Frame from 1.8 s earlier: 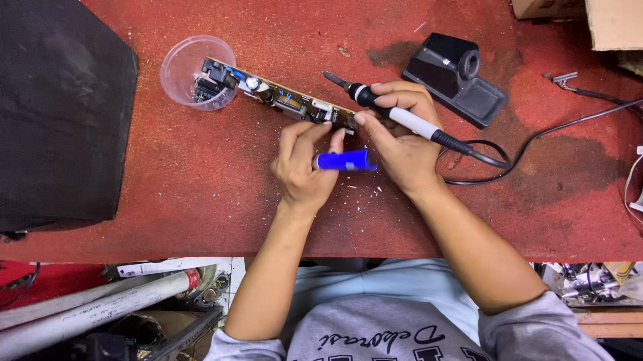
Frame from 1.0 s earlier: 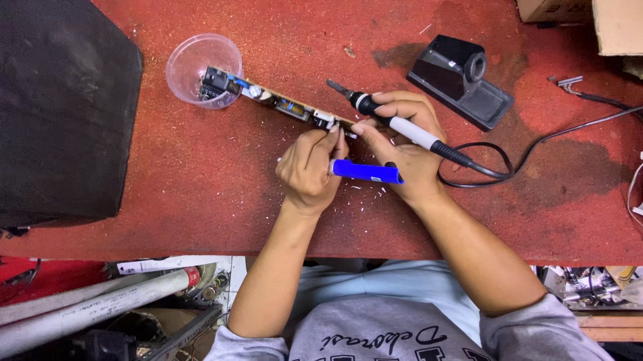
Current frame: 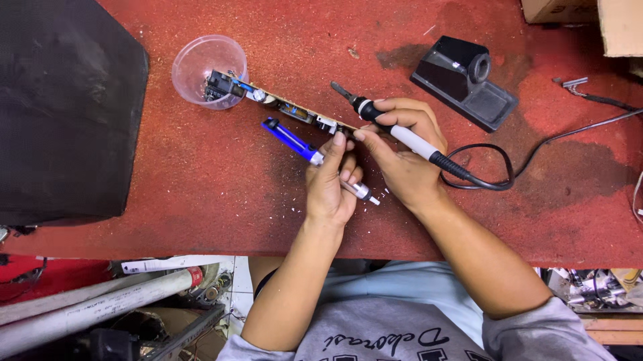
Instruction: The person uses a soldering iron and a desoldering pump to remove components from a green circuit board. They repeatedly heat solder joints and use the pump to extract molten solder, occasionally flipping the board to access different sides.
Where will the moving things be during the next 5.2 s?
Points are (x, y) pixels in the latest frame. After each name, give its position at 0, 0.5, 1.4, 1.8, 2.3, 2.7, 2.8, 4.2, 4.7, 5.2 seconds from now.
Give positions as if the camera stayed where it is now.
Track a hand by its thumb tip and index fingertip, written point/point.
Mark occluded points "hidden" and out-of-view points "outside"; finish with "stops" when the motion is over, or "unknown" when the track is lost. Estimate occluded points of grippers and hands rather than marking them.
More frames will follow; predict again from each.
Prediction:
green circuit board: (286, 106) (288, 103) (282, 113) (283, 113) (285, 130) (289, 134) stops
black and white soldering iron: (394, 128) (393, 125) (389, 140) (385, 146) (378, 157) (436, 115) (454, 108) (436, 120) stops
blue and silver desoldering pump: (320, 160) (332, 170) (312, 197) (319, 199) (272, 179) (270, 185) stops
left hand: (341, 136)/(344, 140) (353, 148)/(355, 150) (337, 180)/(329, 155) (344, 183)/(331, 154) (299, 157)/(291, 153) (301, 162)/(294, 161) (301, 164)/(294, 161) (304, 170)/(296, 167) stops
right hand: (358, 128)/(383, 117) (356, 131)/(382, 121) (353, 144)/(378, 130) (348, 150)/(372, 137) (340, 163)/(362, 145) (419, 110)/(440, 98) (441, 100)/(465, 87) (426, 107)/(438, 93) (423, 105)/(437, 94) (419, 103)/(435, 94)

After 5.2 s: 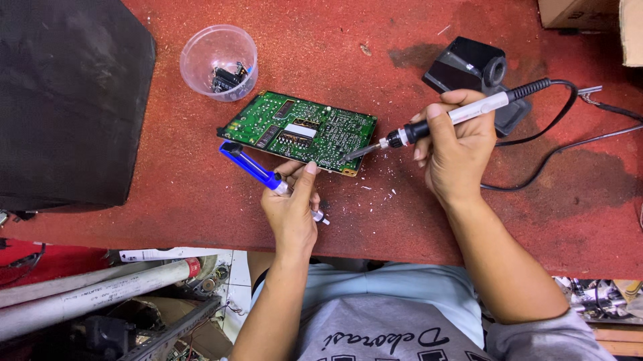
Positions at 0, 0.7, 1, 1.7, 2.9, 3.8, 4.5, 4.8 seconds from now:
green circuit board: (299, 131) (296, 98) (301, 93) (304, 95) (307, 107) (306, 112) (310, 107) (310, 108)
black and white soldering iron: (447, 118) (459, 95) (463, 92) (468, 96) (465, 119) (459, 112) stops
blue and silver desoldering pump: (278, 186) (320, 155) (319, 137) (312, 143) (303, 162) (298, 169) stops
left hand: (313, 166)/(304, 162) (352, 141)/(317, 111) (354, 132)/(317, 105) (351, 132)/(308, 88) (341, 148)/(300, 121) (332, 157)/(297, 133) (350, 158)/(300, 123) (353, 160)/(301, 123)
right hand: (433, 105)/(450, 96) (460, 78)/(466, 81) (463, 72)/(469, 77) (472, 77)/(478, 82) (457, 104)/(471, 103) (452, 95)/(461, 100) (446, 97)/(456, 100) (446, 97)/(457, 101)

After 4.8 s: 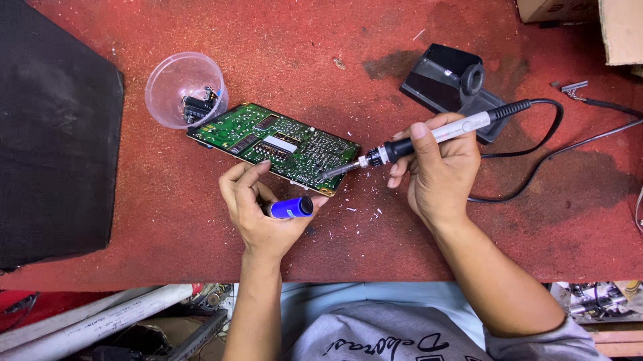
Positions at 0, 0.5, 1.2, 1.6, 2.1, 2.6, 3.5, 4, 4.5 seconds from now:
green circuit board: (277, 146) (277, 146) (275, 146) (276, 146) (275, 147) (274, 130) (275, 118) stops
black and white soldering iron: (430, 136) (428, 136) (427, 136) (430, 136) (428, 137) (436, 118) (453, 110) stops
blue and silver desoldering pump: (275, 210) (275, 210) (274, 210) (274, 210) (273, 212) (290, 186) (284, 162) (292, 162) (288, 157)
left hand: (327, 195)/(270, 163) (328, 195)/(267, 162) (325, 195)/(267, 164) (323, 198)/(266, 166) (327, 200)/(267, 167) (322, 173)/(270, 130) (328, 148)/(281, 106) (322, 145)/(284, 109) (331, 146)/(284, 113)
right hand: (419, 123)/(431, 124) (417, 122)/(428, 124) (415, 124)/(425, 124) (420, 122)/(429, 123) (416, 123)/(427, 125) (442, 101)/(440, 106) (461, 92)/(460, 97) stops

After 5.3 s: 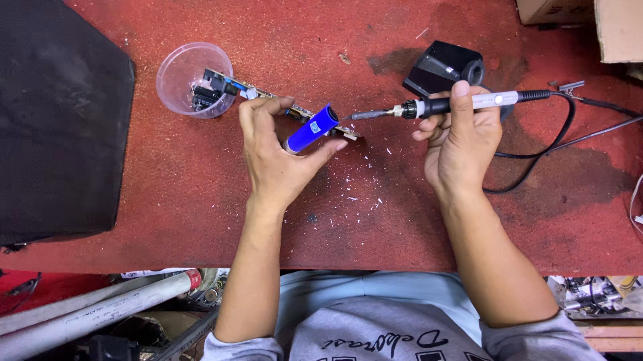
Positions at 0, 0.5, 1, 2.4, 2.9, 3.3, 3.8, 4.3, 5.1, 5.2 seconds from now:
green circuit board: (282, 104) (281, 117) (276, 131) (283, 95) (288, 89) (288, 89) (288, 89) (289, 89) (305, 136) (300, 134)
black and white soldering iron: (457, 103) (444, 118) (419, 142) (455, 99) (458, 96) (458, 97) (458, 97) (458, 98) (436, 114) (422, 122)
blue and silver desoldering pump: (292, 144) (279, 168) (266, 189) (297, 133) (300, 128) (301, 128) (298, 130) (304, 133) (313, 188) (305, 187)
left hand: (343, 144)/(288, 105) (322, 159)/(271, 123) (303, 179)/(262, 147) (341, 138)/(294, 85) (337, 127)/(299, 76) (337, 130)/(299, 76) (329, 127)/(297, 76) (342, 134)/(297, 73) (314, 182)/(311, 177) (304, 184)/(300, 179)
right hand: (465, 85)/(464, 91) (449, 100)/(453, 103) (409, 127)/(426, 127) (457, 82)/(460, 87) (461, 77)/(463, 85) (460, 77)/(464, 84) (461, 78)/(466, 84) (460, 79)/(463, 86) (421, 102)/(441, 100) (405, 114)/(425, 109)

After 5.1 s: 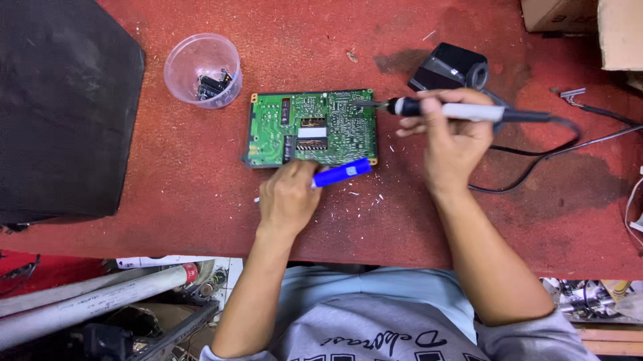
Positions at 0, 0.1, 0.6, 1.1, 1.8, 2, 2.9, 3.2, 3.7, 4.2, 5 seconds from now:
green circuit board: (311, 129) (307, 127) (310, 123) (311, 122) (310, 124) (310, 124) (311, 123) (328, 149) stops
black and white soldering iron: (442, 110) (429, 118) (406, 133) (408, 132) (420, 124) (420, 124) (410, 110) (434, 132) (449, 93) (443, 95) (450, 95)
blue and silver desoldering pump: (316, 180) (309, 179) (327, 186) (325, 183) (272, 127) (214, 128) (229, 112) (238, 136) (275, 121) (267, 141) (312, 171)
left hand: (319, 175)/(315, 170) (308, 177)/(305, 171) (335, 190)/(327, 166) (329, 186)/(329, 165) (287, 127)/(281, 128) (245, 111)/(247, 103) (247, 101)/(242, 120) (263, 138)/(249, 139) (297, 110)/(283, 126) (279, 119)/(272, 130) (336, 159)/(321, 156)
right hand: (428, 98)/(448, 96) (412, 109)/(432, 105) (388, 128)/(404, 123) (391, 125)/(408, 121) (402, 118)/(421, 114) (402, 117)/(421, 113) (408, 99)/(408, 100) (435, 121)/(434, 122) (443, 80)/(453, 82) (437, 82)/(446, 83) (446, 81)/(453, 81)

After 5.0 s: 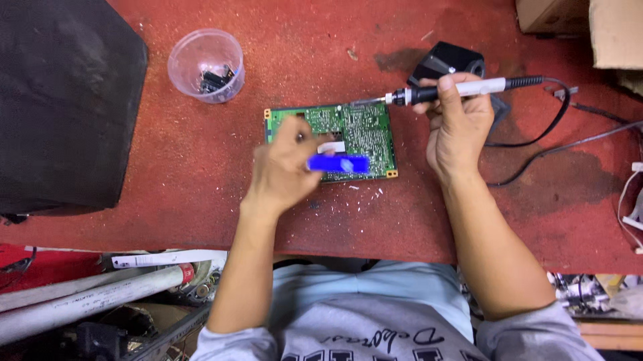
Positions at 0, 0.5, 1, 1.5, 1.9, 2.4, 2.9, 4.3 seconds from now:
black and white soldering iron: (448, 90) (456, 91) (458, 89) (453, 96) (476, 92) (544, 28) (458, 87) (444, 89)
blue and silver desoldering pump: (313, 162) (328, 174) (220, 65) (230, 95) (197, 108) (206, 102) (228, 91) (243, 79)
left hand: (337, 151)/(323, 148) (324, 170)/(334, 169) (238, 57)/(214, 40) (248, 69)/(254, 68) (182, 88)/(212, 77) (162, 104)/(212, 64) (196, 84)/(235, 64) (231, 78)/(241, 57)
right hand: (444, 77)/(452, 78) (453, 74)/(460, 77) (454, 76)/(460, 80) (448, 79)/(455, 84) (481, 72)/(480, 81) (557, 5)/(560, 30) (456, 77)/(459, 83) (438, 79)/(444, 81)

